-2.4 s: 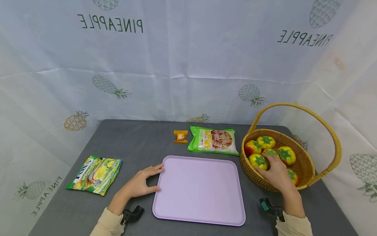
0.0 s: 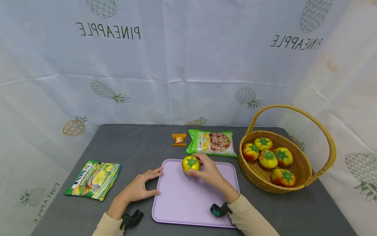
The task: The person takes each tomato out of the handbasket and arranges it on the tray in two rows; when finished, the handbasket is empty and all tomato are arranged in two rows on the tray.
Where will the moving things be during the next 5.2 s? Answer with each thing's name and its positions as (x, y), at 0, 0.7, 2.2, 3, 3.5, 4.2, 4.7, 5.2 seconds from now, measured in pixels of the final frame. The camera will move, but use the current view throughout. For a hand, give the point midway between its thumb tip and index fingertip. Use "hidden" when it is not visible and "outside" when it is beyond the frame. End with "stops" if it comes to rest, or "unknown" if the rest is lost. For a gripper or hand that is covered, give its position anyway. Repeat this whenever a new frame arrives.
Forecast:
yellow-red tomato: (191, 165) (183, 165) stops
right hand: (189, 164) (180, 164) (188, 158) (237, 144) (253, 142) (252, 147) (251, 150) (253, 146)

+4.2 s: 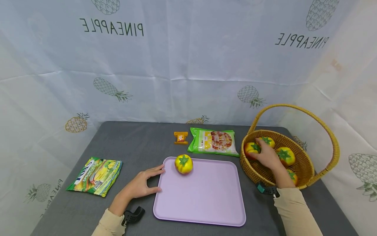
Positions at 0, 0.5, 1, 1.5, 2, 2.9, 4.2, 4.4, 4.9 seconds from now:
yellow-red tomato: (252, 150) (251, 150) (254, 146) (251, 144) (234, 152) (205, 165) (202, 164) stops
right hand: (255, 147) (253, 150) (255, 145) (252, 142) (233, 151) (202, 165) (205, 161) (213, 158) (244, 151)

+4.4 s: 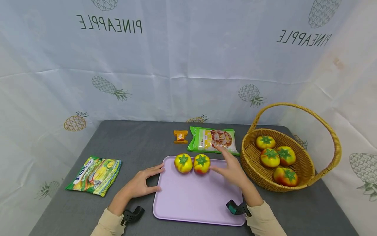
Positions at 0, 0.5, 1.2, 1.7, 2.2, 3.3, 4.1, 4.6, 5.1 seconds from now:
yellow-red tomato: (270, 158) (270, 158) (270, 158) (269, 157) (268, 157) (248, 154) (222, 165) (219, 165) (219, 165)
right hand: (213, 158) (244, 151) (272, 151) (272, 154) (270, 156) (249, 153) (221, 162) stops

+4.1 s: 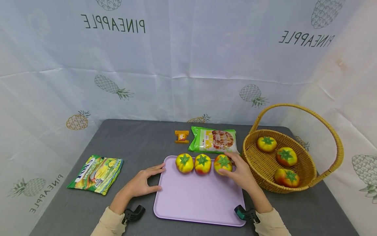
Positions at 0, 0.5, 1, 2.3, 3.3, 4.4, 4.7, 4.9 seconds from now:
yellow-red tomato: (287, 178) (287, 178) (287, 178) (287, 178) (283, 177) (270, 164) (268, 160) (265, 158)
right hand: (222, 163) (219, 163) (220, 163) (279, 162) (284, 170) (270, 162) (268, 157) (265, 155)

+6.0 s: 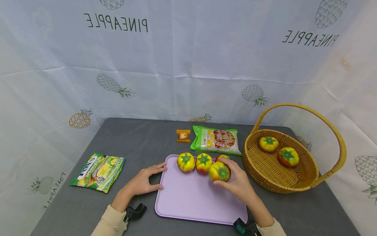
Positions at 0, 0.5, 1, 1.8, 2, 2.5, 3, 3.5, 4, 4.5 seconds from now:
yellow-red tomato: (220, 172) (195, 184) (185, 186) (183, 186) (182, 185) (181, 182) stops
right hand: (217, 173) (192, 184) (181, 187) (179, 187) (180, 186) (185, 183) (214, 162) (254, 138) (270, 132) (270, 138)

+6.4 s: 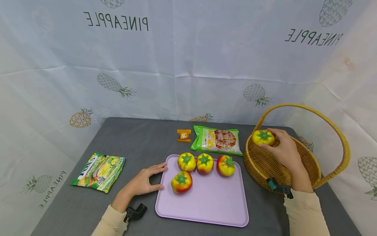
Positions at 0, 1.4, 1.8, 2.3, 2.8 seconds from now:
yellow-red tomato: (263, 138) (210, 179) (205, 186) stops
right hand: (266, 138) (209, 180) (204, 188) stops

